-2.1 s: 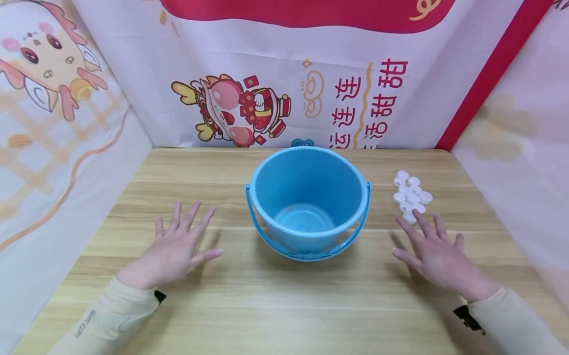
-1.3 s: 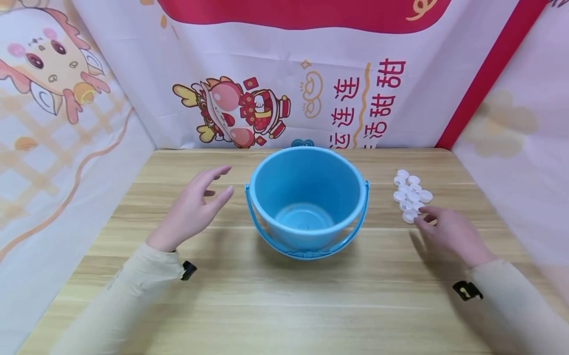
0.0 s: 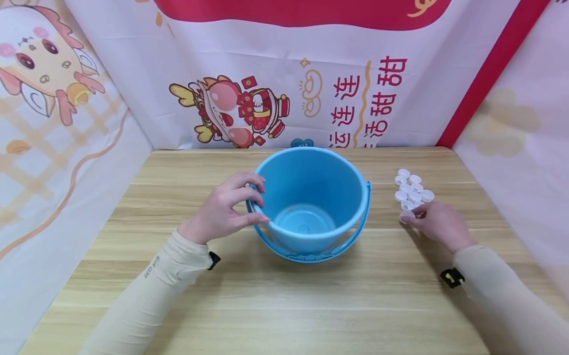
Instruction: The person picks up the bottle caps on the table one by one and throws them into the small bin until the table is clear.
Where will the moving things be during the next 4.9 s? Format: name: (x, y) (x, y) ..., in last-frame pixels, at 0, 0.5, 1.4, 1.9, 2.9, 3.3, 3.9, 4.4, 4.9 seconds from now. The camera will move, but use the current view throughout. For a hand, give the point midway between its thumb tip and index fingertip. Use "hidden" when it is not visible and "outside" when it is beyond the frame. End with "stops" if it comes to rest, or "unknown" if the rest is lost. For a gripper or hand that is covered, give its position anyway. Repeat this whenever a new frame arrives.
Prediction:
white bottle cap: (407, 217) (407, 212) (386, 159) (327, 143) (290, 154) (287, 169) (327, 224) stops
right hand: (401, 218) (399, 215) (378, 162) (320, 145) (281, 155) (283, 154) (312, 143) (373, 154) (414, 189)

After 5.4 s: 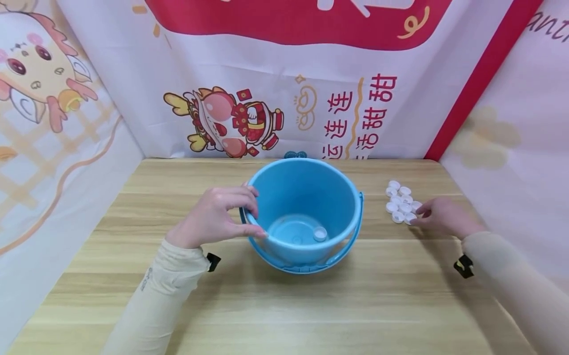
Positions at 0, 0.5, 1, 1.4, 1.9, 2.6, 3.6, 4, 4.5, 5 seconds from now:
white bottle cap: (411, 218) (410, 220) (411, 191) (381, 163) (327, 165) (311, 173) (308, 176) (309, 243) hidden hidden
left hand: (256, 228) (254, 230) (255, 228) (254, 229) (253, 227) (257, 213) (258, 225) stops
right hand: (408, 220) (403, 223) (403, 194) (371, 168) (318, 166) (301, 175) (299, 177) (319, 166) (387, 189) (404, 210)

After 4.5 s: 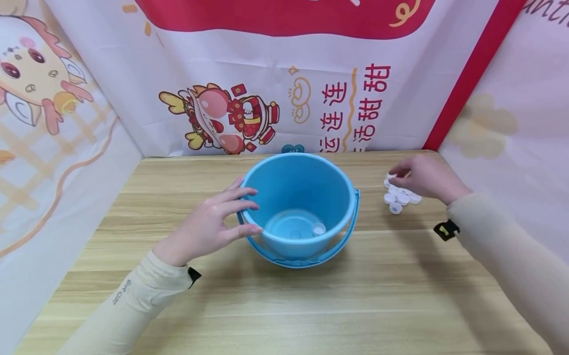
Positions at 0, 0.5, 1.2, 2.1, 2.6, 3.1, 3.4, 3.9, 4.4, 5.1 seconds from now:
white bottle cap: (403, 198) (403, 198) (403, 198) (385, 200) (380, 170) (354, 147) (325, 147) (303, 154) (300, 155) (298, 228)
right hand: (383, 180) (402, 200) (396, 200) (378, 200) (372, 171) (344, 149) (319, 149) (299, 153) (295, 154) (317, 146)

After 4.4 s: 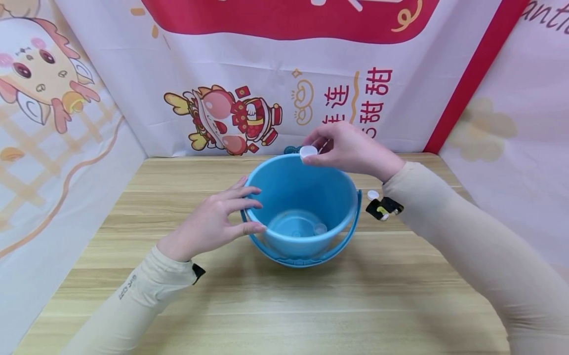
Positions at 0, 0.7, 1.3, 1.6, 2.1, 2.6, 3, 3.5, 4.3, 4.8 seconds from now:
white bottle cap: (309, 153) (310, 220) stops
white bottle cap: (416, 196) (416, 196) (416, 196) (416, 196) (416, 196) (423, 180) (415, 148) (373, 122) (313, 118) (311, 120)
right hand: (300, 154) (321, 146) (409, 172) (413, 193) (408, 198) (416, 180) (407, 149) (365, 122) (308, 120) (305, 122)

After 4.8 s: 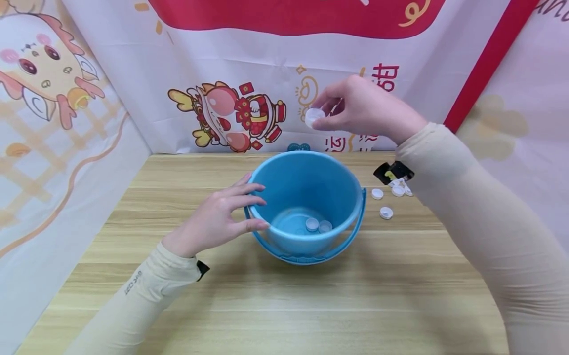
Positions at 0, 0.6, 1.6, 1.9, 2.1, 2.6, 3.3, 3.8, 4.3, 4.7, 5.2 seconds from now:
white bottle cap: (315, 117) hidden (307, 233) stops
white bottle cap: (408, 182) (408, 182) (408, 182) (408, 182) (408, 182) (407, 181) (421, 172) (425, 140) (384, 125) (333, 127) (312, 126)
right hand: (309, 120) (318, 130) (410, 178) (414, 186) (411, 183) (402, 181) (414, 172) (415, 139) (374, 125) (326, 127) (304, 125)

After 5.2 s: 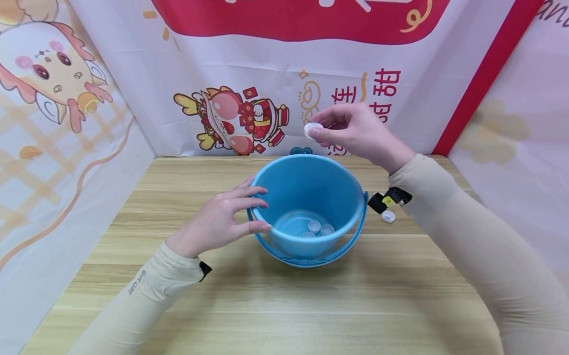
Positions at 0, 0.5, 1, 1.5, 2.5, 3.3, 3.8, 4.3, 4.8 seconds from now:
white bottle cap: (314, 129) (301, 224) stops
white bottle cap: (400, 194) (400, 194) (400, 194) (400, 194) (400, 191) (380, 153) (342, 145) (317, 141) (306, 142)
right hand: (306, 129) (308, 130) (357, 145) (396, 179) (393, 191) (373, 156) (337, 149) (312, 143) (301, 143)

